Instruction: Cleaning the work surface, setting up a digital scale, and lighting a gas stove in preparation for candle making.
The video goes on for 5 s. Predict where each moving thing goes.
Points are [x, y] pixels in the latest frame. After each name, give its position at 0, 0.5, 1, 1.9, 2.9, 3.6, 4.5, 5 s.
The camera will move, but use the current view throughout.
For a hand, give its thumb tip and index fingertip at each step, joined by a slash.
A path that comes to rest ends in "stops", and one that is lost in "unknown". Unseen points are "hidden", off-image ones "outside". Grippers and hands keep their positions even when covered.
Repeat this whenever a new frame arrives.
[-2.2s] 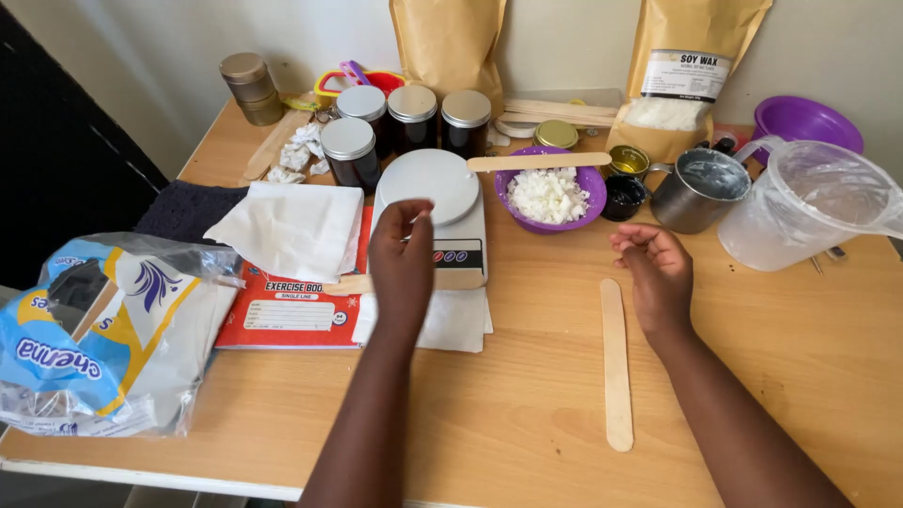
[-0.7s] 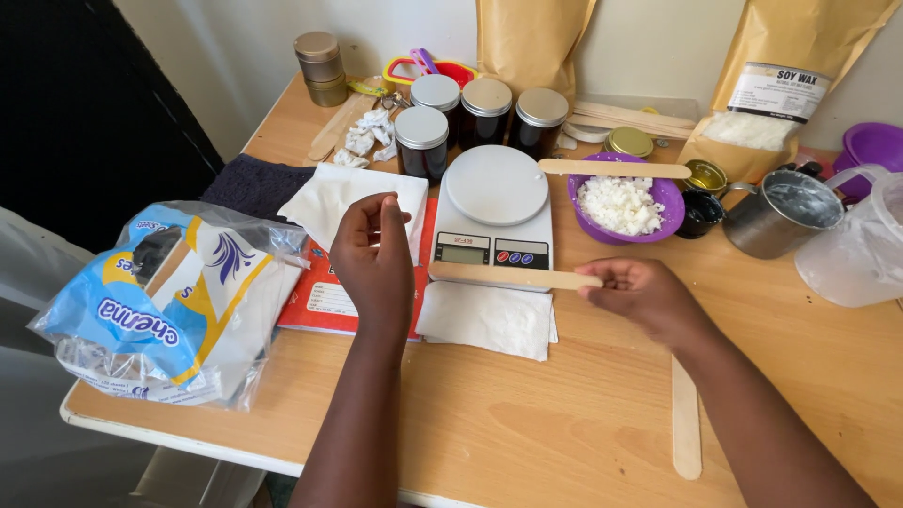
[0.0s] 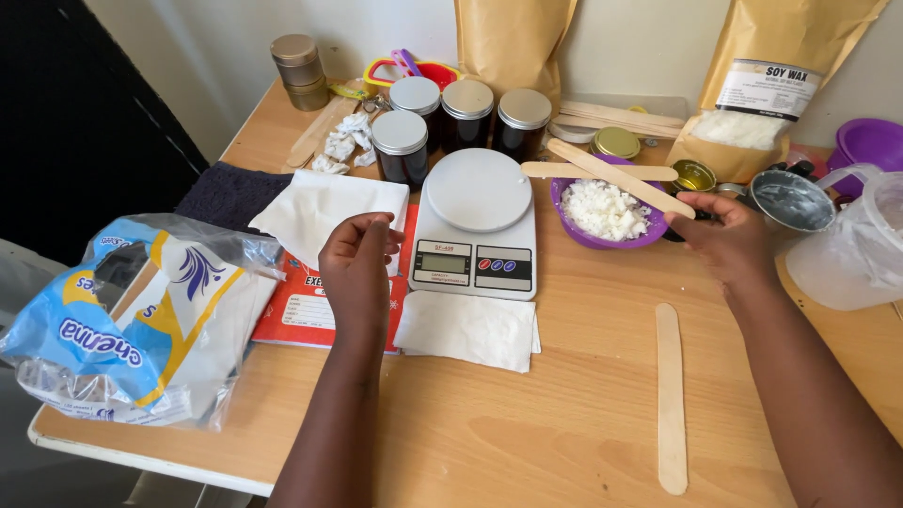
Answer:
flat wooden stirring stick: [670, 398] [670, 398] [670, 398] [670, 398] [670, 398] [668, 367] [484, 268] [498, 262]
white paper napkin: [467, 329] [467, 329] [502, 339] [524, 301] [506, 322] [752, 298] [684, 264] [590, 313]
left hand: [380, 223]/[392, 224] [417, 300]/[406, 284] [457, 320]/[450, 316] [498, 295]/[505, 279] [494, 284]/[498, 279] [670, 404]/[631, 376] [488, 281]/[496, 282] [477, 275]/[507, 278]
right hand: [668, 212]/[678, 197] [533, 317]/[538, 302] [537, 310]/[547, 309] [546, 331]/[544, 266] [525, 351]/[507, 289] [773, 323]/[769, 288] [709, 284]/[704, 252] [622, 335]/[584, 296]

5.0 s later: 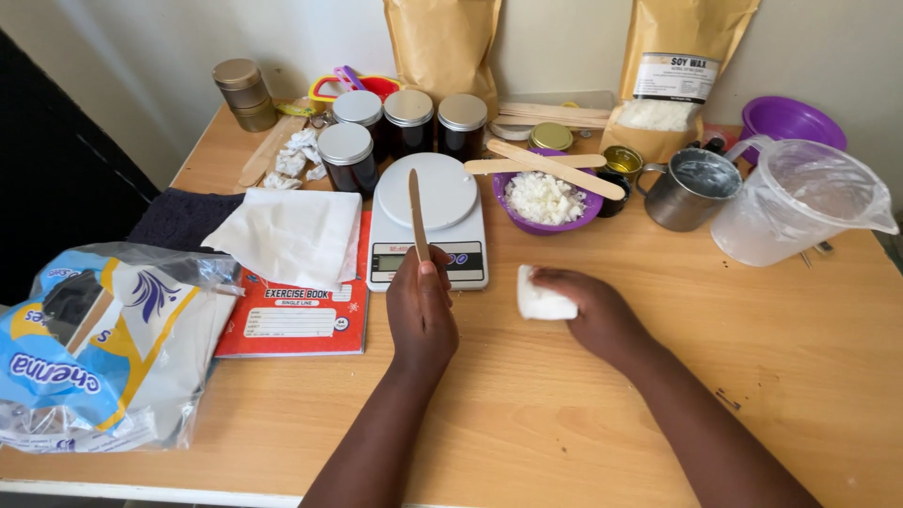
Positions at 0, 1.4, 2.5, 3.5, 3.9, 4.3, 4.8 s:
flat wooden stirring stick: [422, 247] [396, 233] [381, 271] [385, 264] [388, 262] [396, 261] [416, 261]
white paper napkin: [543, 296] [549, 275] [498, 303] [539, 299] [595, 264] [514, 339] [725, 270]
left hand: [418, 266]/[450, 267] [394, 252]/[433, 261] [361, 249]/[416, 271] [365, 244]/[414, 262] [360, 244]/[414, 260] [366, 241]/[420, 265] [396, 241]/[437, 262]
right hand: [571, 312]/[532, 280] [576, 290]/[556, 258] [522, 323]/[483, 291] [559, 317]/[544, 288] [609, 275]/[601, 250] [535, 365]/[542, 326] [747, 287]/[734, 259]

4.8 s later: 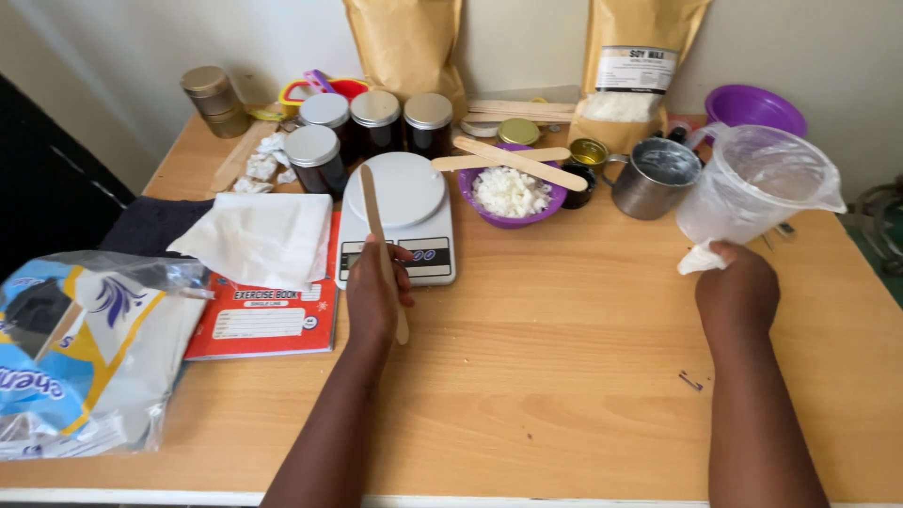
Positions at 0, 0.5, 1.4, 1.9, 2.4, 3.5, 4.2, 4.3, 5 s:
flat wooden stirring stick: [384, 255] [408, 258] [553, 249] [556, 237] [560, 242] [588, 246] stops
white paper napkin: [701, 258] [571, 332] [751, 357] [612, 334] hidden [532, 294] [515, 281] [509, 279] [493, 244]
left hand: [369, 238]/[411, 257] [412, 244]/[431, 265] [550, 274]/[542, 239] [562, 272]/[548, 236] [559, 275]/[558, 261] [386, 302]/[366, 223] [395, 299]/[360, 221] [394, 298]/[354, 221] [382, 265]/[334, 231]
right hand: [723, 274]/[710, 247] [587, 334]/[552, 329] [769, 384]/[738, 351] [629, 342]/[598, 323] unknown

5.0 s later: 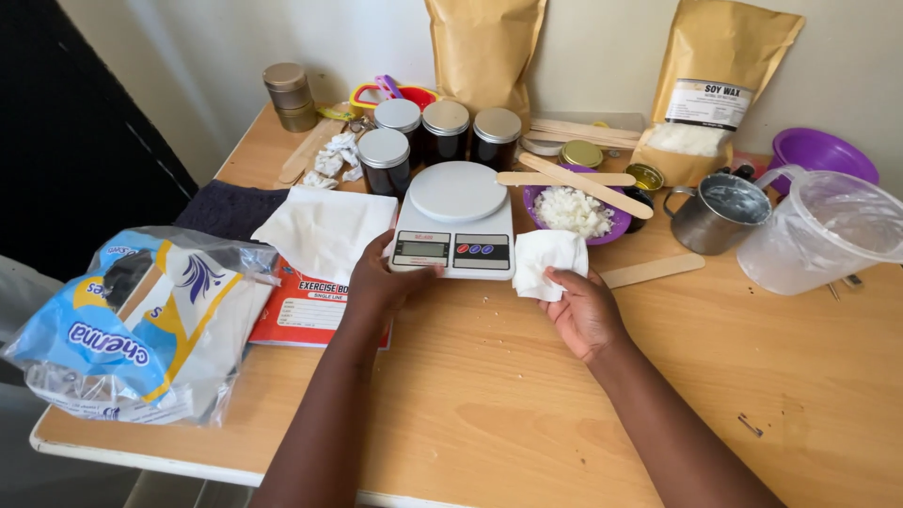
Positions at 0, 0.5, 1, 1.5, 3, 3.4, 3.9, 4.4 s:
white paper napkin: [549, 262] [529, 283] [502, 380] [518, 349] [443, 385] [502, 341] [499, 335] [452, 401]
left hand: [438, 272]/[390, 233] [401, 239]/[395, 231] [406, 250]/[393, 235] [437, 264]/[412, 254] [391, 246]/[387, 235] [389, 244]/[388, 236] [380, 248]/[379, 237] [380, 250]/[379, 241]
right hand: [545, 267]/[548, 253] [539, 291]/[523, 265] [538, 363]/[489, 355] [549, 363]/[522, 333] [469, 404]/[451, 375] [505, 350]/[509, 321] [508, 339]/[502, 321] [480, 378]/[448, 401]

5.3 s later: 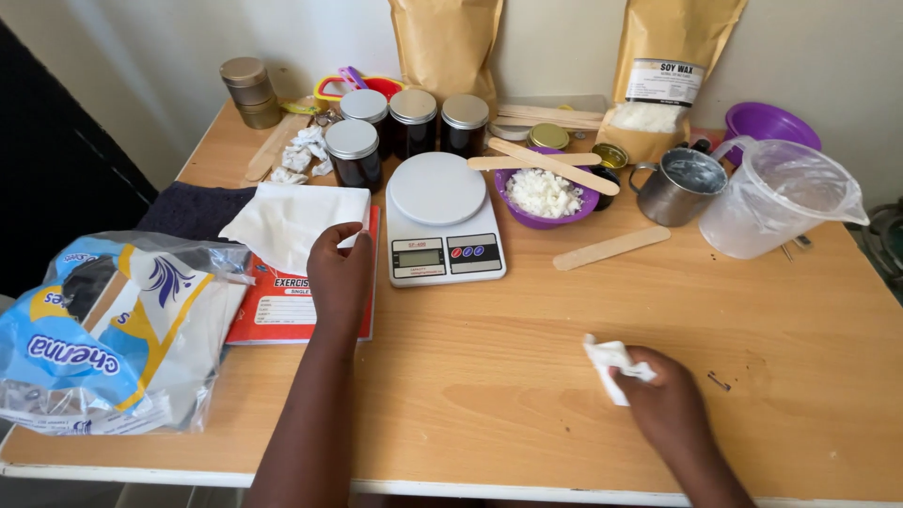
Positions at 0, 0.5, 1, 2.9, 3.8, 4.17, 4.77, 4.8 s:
white paper napkin: [615, 368] [405, 364] [346, 373] [289, 385] stops
white digital kitchen scale: [442, 219] [442, 219] [442, 219] [442, 219] [441, 221] [462, 282] [678, 367] [687, 367]
left hand: [362, 233]/[363, 227] [356, 232]/[357, 226] [313, 252]/[335, 260] [476, 357]/[508, 315] [415, 226]/[394, 234] [412, 291]/[396, 279] [585, 337]/[617, 351] [597, 332]/[626, 349]
right hand: [611, 371]/[610, 363] [418, 373]/[410, 376] [365, 412]/[363, 375] [524, 382]/[484, 330] [491, 257]/[507, 233] [524, 282]/[516, 262] [755, 398]/[753, 369] [762, 396]/[763, 369]

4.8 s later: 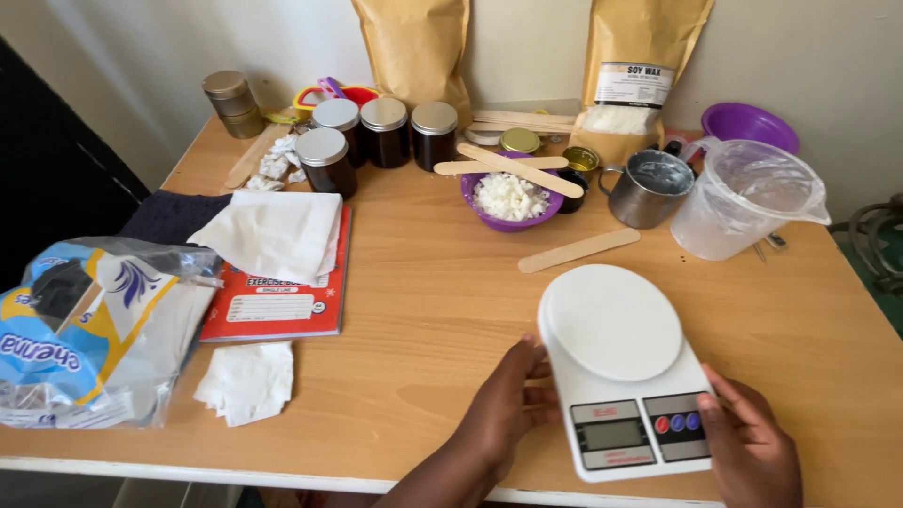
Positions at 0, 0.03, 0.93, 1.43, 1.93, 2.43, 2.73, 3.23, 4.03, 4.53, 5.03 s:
white digital kitchen scale: [625, 367] [635, 367] [708, 321] stops
left hand: [526, 337]/[564, 351] [538, 332]/[573, 349] [683, 351]/[669, 340] [683, 372]/[654, 319] [689, 383]/[658, 326] [693, 384]/[660, 328] [686, 379]/[658, 325] [686, 377]/[659, 324] [713, 423]/[684, 335] [709, 422]/[679, 336] [706, 417]/[674, 335]
right hand: [707, 399]/[709, 370] [715, 397]/[719, 370] [782, 371]/[783, 355] [783, 378]/[783, 361] [775, 378]/[781, 362] [773, 379]/[782, 363] [768, 374]/[779, 357] [765, 374]/[784, 355] [772, 377]/[793, 363] [771, 375]/[789, 362] [781, 383]/[792, 367]

